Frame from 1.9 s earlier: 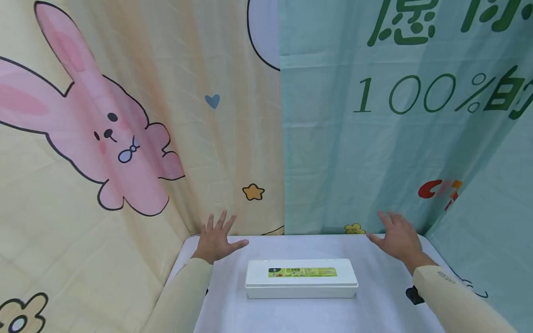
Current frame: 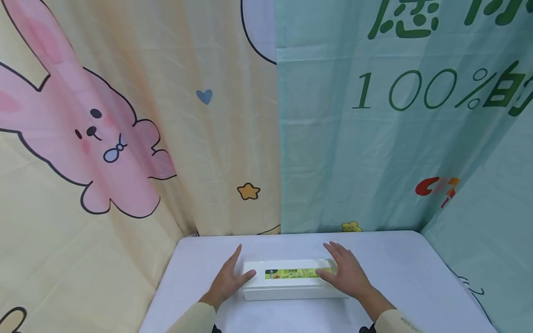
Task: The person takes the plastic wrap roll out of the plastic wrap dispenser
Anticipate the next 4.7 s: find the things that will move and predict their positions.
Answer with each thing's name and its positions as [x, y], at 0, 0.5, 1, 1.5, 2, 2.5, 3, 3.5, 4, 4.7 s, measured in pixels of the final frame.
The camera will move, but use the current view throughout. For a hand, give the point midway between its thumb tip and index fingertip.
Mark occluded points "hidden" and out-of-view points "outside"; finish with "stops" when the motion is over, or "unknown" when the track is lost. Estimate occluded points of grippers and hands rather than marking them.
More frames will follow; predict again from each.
left hand: [246, 259] [248, 268] [250, 277] [253, 284] stops
right hand: [320, 259] [308, 271] [300, 275] [297, 280] [300, 279] stops

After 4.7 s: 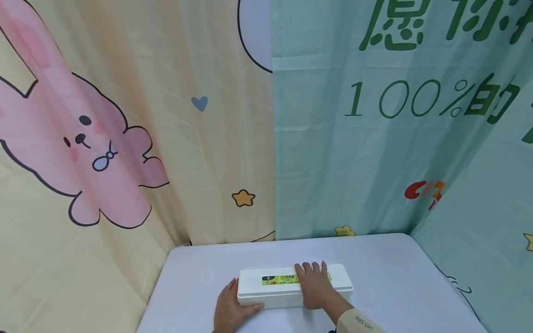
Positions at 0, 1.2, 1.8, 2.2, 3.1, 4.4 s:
white dispenser lid with green label: [296, 279] [296, 272] [295, 270] [298, 271] [310, 271] [342, 269]
right hand: [299, 286] [299, 277] [298, 278] [300, 278] [309, 279] [341, 276]

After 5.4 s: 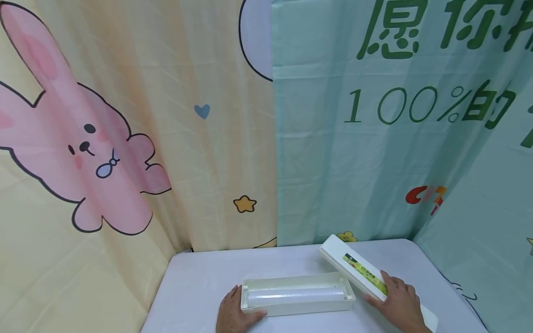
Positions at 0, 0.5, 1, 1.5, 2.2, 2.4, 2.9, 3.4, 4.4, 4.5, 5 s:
white dispenser lid with green label: [375, 282] [392, 290] [408, 296] [420, 306] stops
right hand: [373, 288] [389, 301] [409, 312] [424, 328] [427, 332] [428, 332] [422, 320] [391, 293] [336, 284] [331, 286] [320, 293]

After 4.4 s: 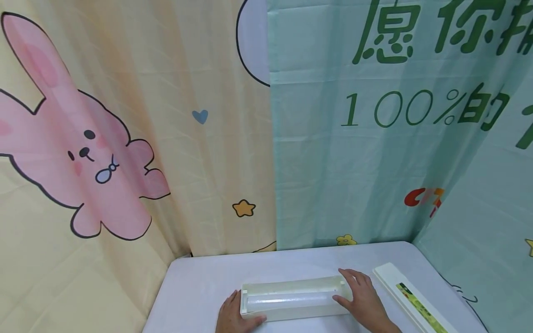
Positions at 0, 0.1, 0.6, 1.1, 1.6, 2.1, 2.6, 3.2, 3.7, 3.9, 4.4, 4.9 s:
clear plastic wrap roll: [296, 299] [296, 299] [296, 299] [296, 299] [296, 298] [295, 298] [295, 298] [295, 295] [294, 291] [295, 291] [297, 291] [297, 287]
right hand: [335, 288] [331, 290] [319, 297] [314, 297] [310, 299] [309, 302] [309, 301] [309, 297] [310, 290] [311, 289] stops

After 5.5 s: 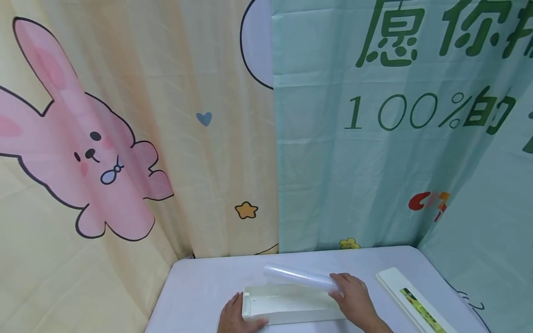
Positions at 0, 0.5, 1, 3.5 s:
clear plastic wrap roll: [312, 279] [323, 280] [346, 276] [380, 304]
right hand: [329, 288] [339, 291] [365, 294] [396, 323]

